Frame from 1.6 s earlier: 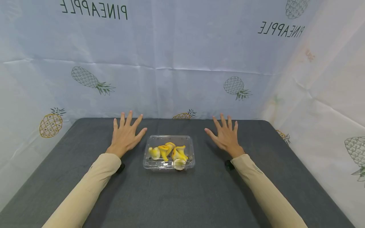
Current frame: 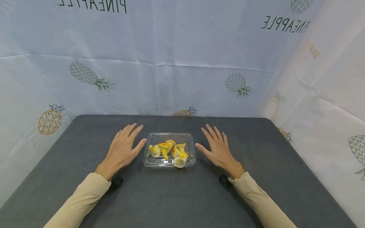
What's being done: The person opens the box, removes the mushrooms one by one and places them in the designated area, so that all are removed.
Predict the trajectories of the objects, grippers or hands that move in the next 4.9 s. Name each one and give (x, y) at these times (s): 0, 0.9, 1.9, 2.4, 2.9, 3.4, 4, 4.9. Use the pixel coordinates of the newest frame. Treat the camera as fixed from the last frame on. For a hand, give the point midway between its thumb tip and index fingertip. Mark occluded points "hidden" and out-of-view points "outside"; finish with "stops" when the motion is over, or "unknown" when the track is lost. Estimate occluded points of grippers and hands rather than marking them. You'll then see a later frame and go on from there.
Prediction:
left hand: (142, 134) (143, 145) (146, 150) (144, 150) (144, 160) (146, 168) (146, 167) (146, 165)
right hand: (199, 137) (193, 149) (191, 153) stops

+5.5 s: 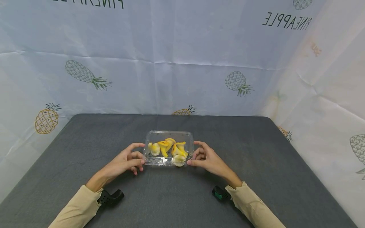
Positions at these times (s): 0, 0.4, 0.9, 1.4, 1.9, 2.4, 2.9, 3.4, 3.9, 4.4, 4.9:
right hand: (190, 152) (191, 152) (193, 151) (190, 155) (190, 163) (189, 162) (189, 162) (189, 161) (190, 164) (190, 164) (192, 158)

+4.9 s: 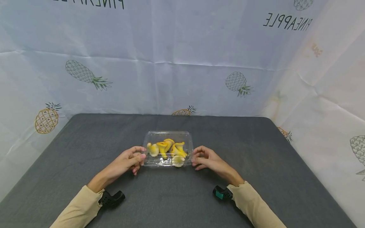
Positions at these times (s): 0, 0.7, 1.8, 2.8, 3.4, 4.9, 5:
right hand: (191, 158) (191, 150) (190, 137) (187, 140) stops

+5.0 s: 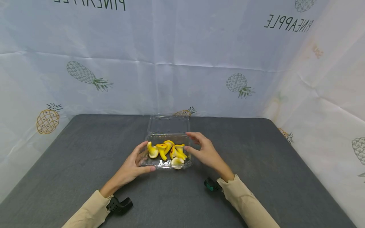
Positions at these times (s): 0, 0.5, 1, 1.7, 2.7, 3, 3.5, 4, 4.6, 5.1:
yellow mushroom with orange cap: (177, 153) (177, 153) (177, 153) (175, 153) (172, 154) (172, 153) (172, 152) (172, 153) (172, 151) (176, 144)
right hand: (185, 141) (178, 145) (172, 150) (170, 153) (167, 156) (167, 154) (167, 153) (167, 153) (167, 151) (172, 144)

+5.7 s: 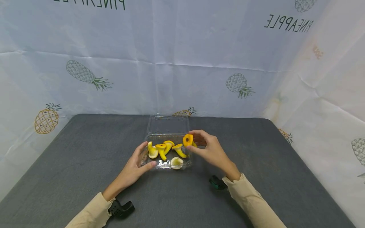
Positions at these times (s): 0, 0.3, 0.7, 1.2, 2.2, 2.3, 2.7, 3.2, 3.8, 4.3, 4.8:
yellow mushroom with orange cap: (190, 141) (196, 142) (203, 140) (209, 137) (216, 138) stops
right hand: (187, 141) (194, 142) (201, 139) (208, 138) (216, 138) stops

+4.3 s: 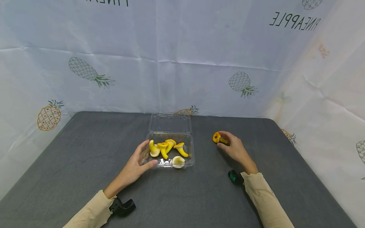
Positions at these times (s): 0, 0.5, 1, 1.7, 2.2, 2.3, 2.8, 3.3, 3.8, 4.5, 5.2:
yellow mushroom with white underside: (179, 162) (179, 162) (179, 162) (179, 162) (179, 162) (179, 162) (179, 162) (179, 162) (177, 162) (169, 158) (172, 157)
right hand: (219, 139) (220, 138) (212, 139) (197, 145) (187, 150) (185, 150) (175, 155) (172, 158) (173, 158) (168, 152) (170, 156)

